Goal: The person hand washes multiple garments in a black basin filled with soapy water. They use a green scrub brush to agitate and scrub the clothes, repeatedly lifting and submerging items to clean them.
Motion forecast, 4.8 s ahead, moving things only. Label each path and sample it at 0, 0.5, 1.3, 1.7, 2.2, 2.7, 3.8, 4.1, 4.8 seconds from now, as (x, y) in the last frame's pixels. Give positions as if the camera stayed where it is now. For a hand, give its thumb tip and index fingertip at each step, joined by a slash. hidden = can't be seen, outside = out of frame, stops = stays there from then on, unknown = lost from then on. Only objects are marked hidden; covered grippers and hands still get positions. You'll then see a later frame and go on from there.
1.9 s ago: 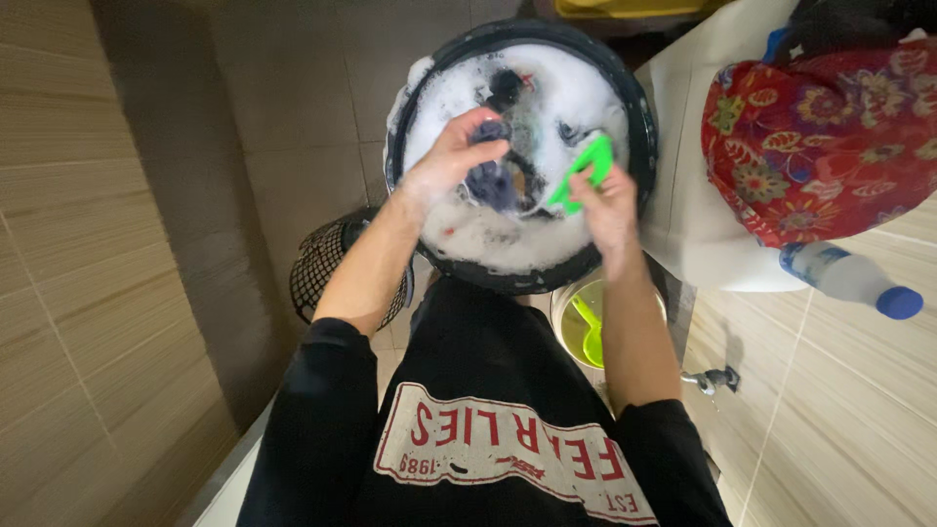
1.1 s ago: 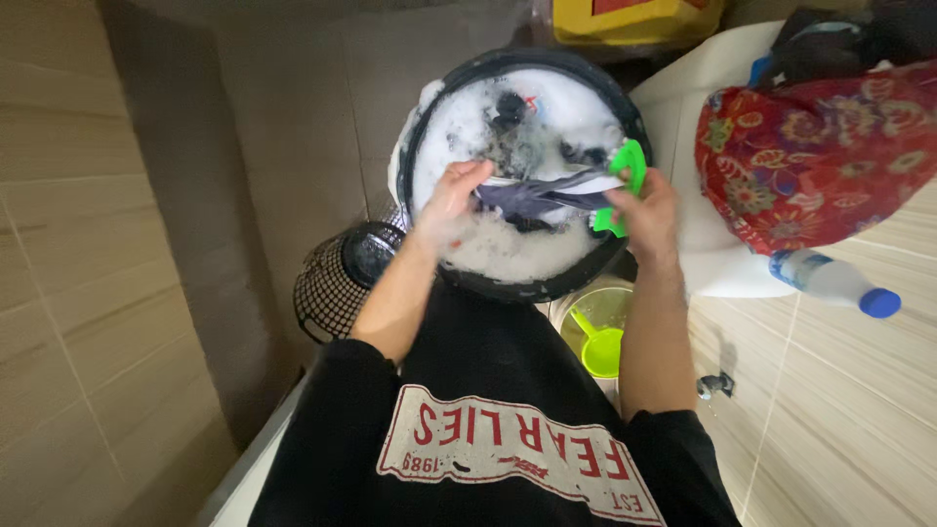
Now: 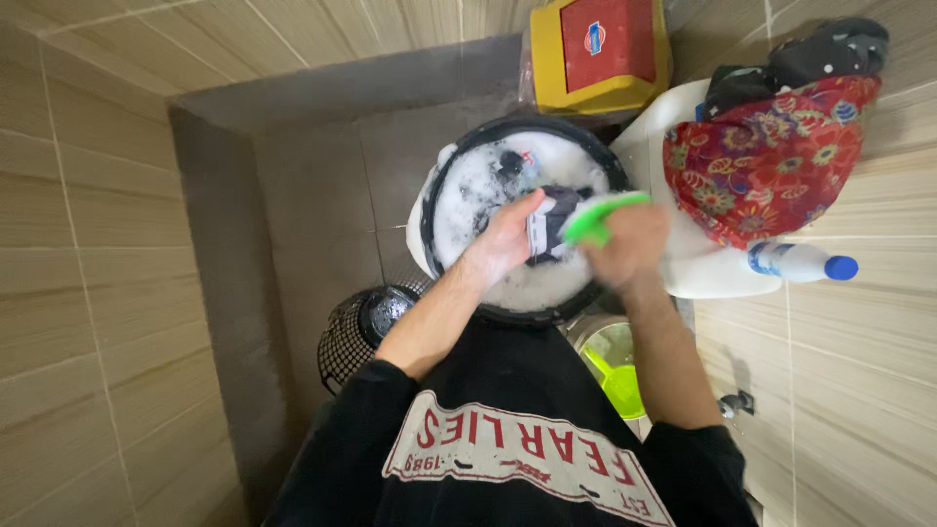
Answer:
green scrub brush: (600, 217) (586, 190) (646, 201) (606, 234) (553, 255) (579, 191) (538, 257) (571, 227) (542, 306)
slate-gray garment with white band: (549, 227) (546, 197) (591, 222) (542, 231) (550, 229) (546, 233) (574, 244) (525, 240) (547, 274)
left hand: (539, 195)/(564, 200) (548, 199)/(565, 190) (557, 213)/(564, 212) (547, 198)/(559, 207) (544, 227)/(557, 233) (544, 252)/(546, 239) (552, 216)/(555, 224) (553, 223)/(568, 231) (566, 240)/(576, 250)
right hand: (567, 232)/(594, 226) (560, 223)/(578, 197) (631, 196)/(624, 208) (597, 241)/(606, 247) (544, 266)/(557, 260) (566, 212)/(567, 197) (552, 254)/(555, 248) (549, 250)/(564, 250) (530, 326)/(556, 283)

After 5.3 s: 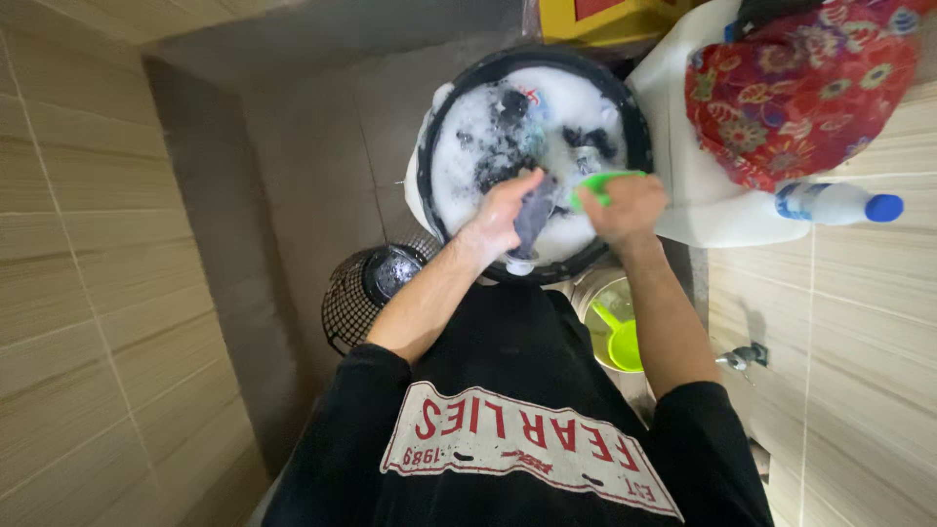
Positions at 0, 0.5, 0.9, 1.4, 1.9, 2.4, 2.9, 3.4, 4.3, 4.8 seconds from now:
green scrub brush: (602, 187) (584, 225) (575, 221) (600, 135) (635, 219) (595, 206) (534, 210) (605, 181) (590, 213) (576, 223)
slate-gray garment with white band: (533, 217) (495, 198) hidden hidden hidden hidden hidden hidden hidden hidden
gray-brown garment: hidden hidden hidden (553, 142) (504, 122) stops
black garment: hidden hidden hidden (500, 183) (500, 183) (499, 181) (481, 154) (511, 169) (455, 118) (455, 118)
left hand: (535, 176)/(547, 186) (506, 256)/(505, 193) (505, 202)/(500, 179) (537, 285)/(537, 279) (508, 257)/(515, 253) (475, 193)/(474, 171) (490, 212)/(495, 171) (460, 191)/(453, 177) (517, 247)/(511, 246) (469, 177)/(472, 167)
right hand: (579, 196)/(606, 200) (547, 254)/(579, 227) (541, 254)/(565, 239) (575, 178)/(587, 160) (615, 231)/(615, 232) (566, 226)/(577, 215) (517, 238)/(528, 219) (578, 194)/(585, 194) (574, 229)/(576, 235) (549, 248)/(560, 234)

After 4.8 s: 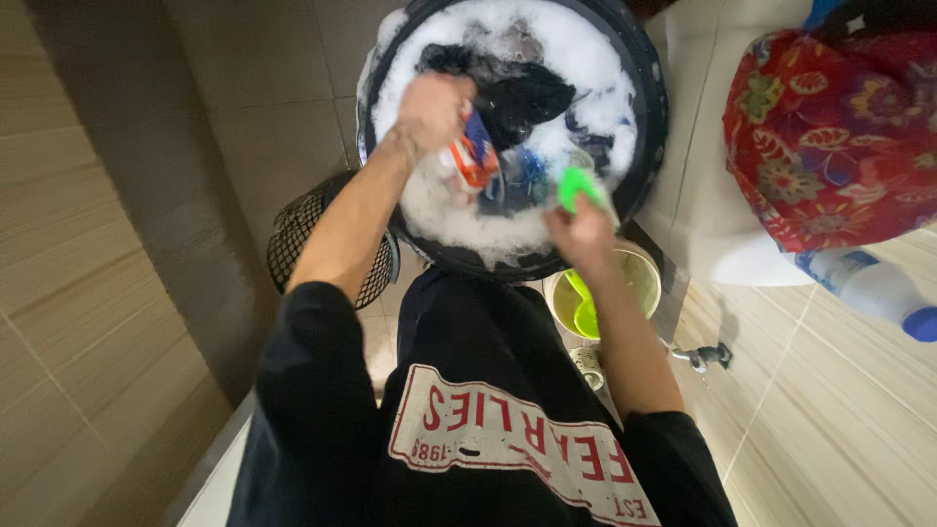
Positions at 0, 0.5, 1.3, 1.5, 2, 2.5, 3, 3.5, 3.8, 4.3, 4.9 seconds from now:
green scrub brush: (580, 189) (575, 186) (641, 134) (656, 120) (549, 150) (568, 152) (593, 153) (855, 190) (872, 173) (629, 149) hidden
blue and orange garment: (473, 152) (462, 174) (425, 168) stops
dark navy garment: hidden hidden (573, 204) (563, 171) (508, 140) (511, 122) (557, 181) (658, 213) (657, 195) (518, 156) hidden
blue-purple striped garment: hidden hidden (532, 147) (552, 125) (554, 118) stops
left hand: (462, 119)/(466, 106) (436, 121)/(435, 125) (566, 195)/(563, 167) (500, 161)/(496, 142) (474, 144)/(465, 87) (487, 151)/(480, 127) (532, 198)/(547, 163) (530, 172)/(526, 125) (514, 157)/(512, 145) (460, 186)/(450, 153) (459, 201)/(461, 189)
right hand: (545, 214)/(559, 199) (540, 207)/(541, 200) (608, 171)/(619, 153) (608, 154)/(623, 138) (540, 153)/(542, 172) (524, 135)/(542, 143) (543, 184)/(561, 159) (725, 270)/(811, 194) (735, 244)/(812, 178) (571, 172)/(607, 160) (541, 152)/(549, 159)

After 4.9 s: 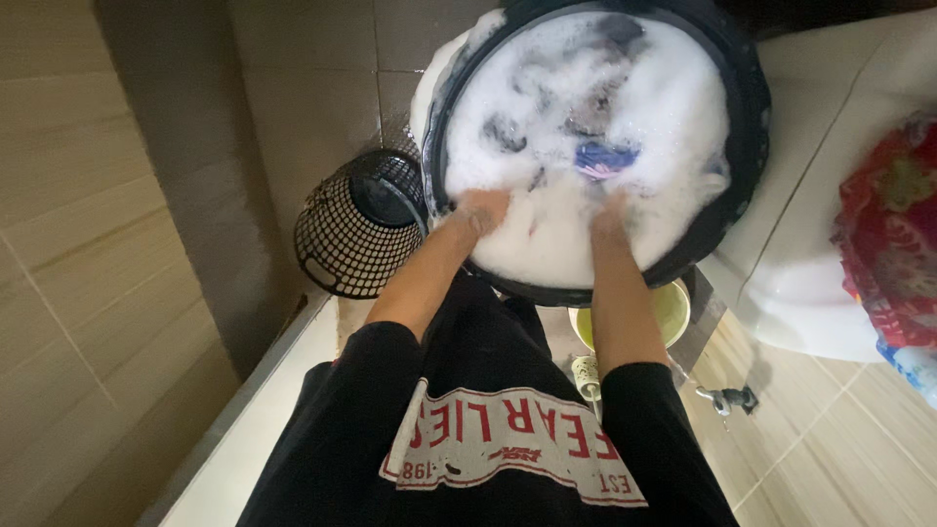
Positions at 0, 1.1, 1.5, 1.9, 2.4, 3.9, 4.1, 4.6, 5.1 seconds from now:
green scrub brush: hidden (611, 227) (603, 267) (633, 216) (545, 175) (615, 163) (593, 169) (521, 189) (585, 226)
dark navy garment: hidden (633, 211) (641, 225) (612, 251) (587, 210) hidden hidden (524, 161) (573, 187)
left hand: (507, 201)/(509, 189) (648, 185)/(658, 216) (662, 199)/(670, 219) (658, 208)/(662, 222) (515, 156)/(530, 164) (547, 151)/(528, 145) (546, 152)/(535, 153) (503, 169)/(510, 188) (534, 191)/(546, 205)
right hand: (599, 164)/(606, 173) (602, 242)/(638, 237) (596, 283)/(658, 270) (624, 230)/(655, 229) (547, 182)/(551, 173) (580, 171)/(610, 158) (587, 171)/(604, 161) (543, 176)/(538, 161) (607, 219)/(594, 219)

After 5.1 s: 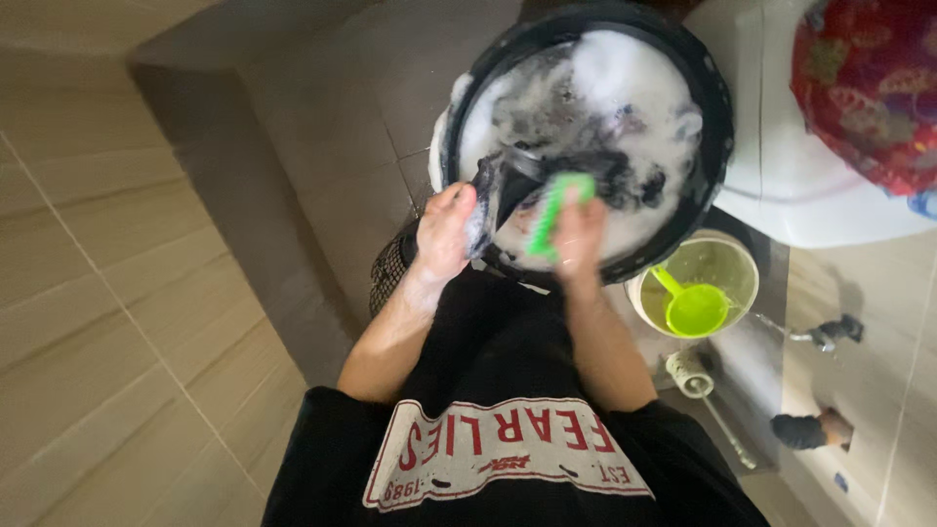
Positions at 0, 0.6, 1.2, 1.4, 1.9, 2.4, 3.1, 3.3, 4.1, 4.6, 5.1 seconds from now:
green scrub brush: (558, 211) (632, 209) (642, 160) (620, 180) (550, 243) (613, 176) (576, 193) (594, 173) (609, 203) (515, 164) (684, 165)
blue and orange garment: (557, 239) (557, 239) (557, 239) (557, 239) (557, 239) (557, 239) (554, 220) (553, 214) hidden hidden hidden
dark navy garment: (520, 179) (583, 216) (573, 157) (569, 165) (556, 191) (524, 197) hidden hidden hidden hidden hidden
left hand: (467, 192)/(486, 201) (547, 225)/(553, 237) (568, 187)/(558, 171) (563, 183)/(555, 170) (530, 228)/(548, 222) (483, 212)/(493, 204) (531, 226)/(527, 200) (523, 228)/(525, 206) (520, 182)/(519, 150) (545, 252)/(541, 254) (610, 175)/(608, 171)
right hand: (575, 197)/(565, 201) (649, 194)/(650, 197) (615, 183)/(643, 165) (605, 182)/(624, 168) (531, 242)/(548, 221) (579, 193)/(614, 166) (573, 224)/(575, 219) (573, 208)/(583, 200) (584, 222)/(592, 209) (499, 197)/(511, 178) (653, 189)/(654, 181)

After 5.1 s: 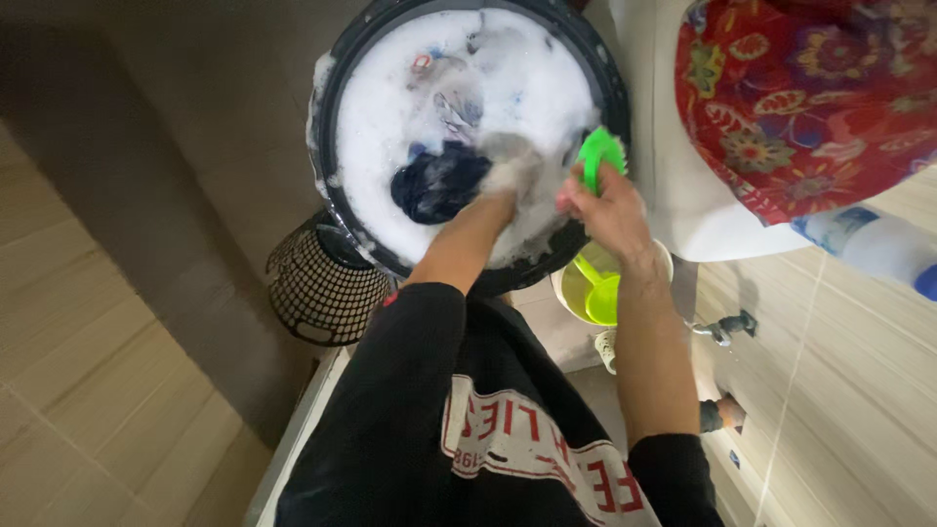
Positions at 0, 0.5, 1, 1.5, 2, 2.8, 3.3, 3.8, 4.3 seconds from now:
green scrub brush: (600, 155) (575, 167) (514, 176) (440, 187) (488, 182) (558, 225) (556, 225) (567, 192) (577, 160)
light blue patterned garment: (455, 111) (421, 150) (466, 106) stops
teal garment: (425, 75) (425, 75) (435, 105) (448, 143) (435, 156) (406, 146) (406, 146) hidden hidden
bright orange-red garment: hidden hidden hidden (500, 151) (500, 151) (500, 151) (465, 176) (418, 140) (466, 153)
left hand: (534, 162)/(532, 158) (392, 202)/(395, 159) (452, 176)/(431, 161) (379, 176)/(402, 171) (443, 204)/(409, 148) (512, 234)/(519, 202) (466, 218)/(461, 199) (429, 224)/(410, 148) (434, 174)/(423, 145)
right hand: (571, 179)/(573, 171) (535, 185)/(557, 172) (501, 172)/(534, 155) (409, 211)/(413, 196) (474, 181)/(474, 191) (553, 218)/(555, 226) (555, 217)/(548, 223) (492, 177)/(502, 168) (512, 157)/(523, 137)

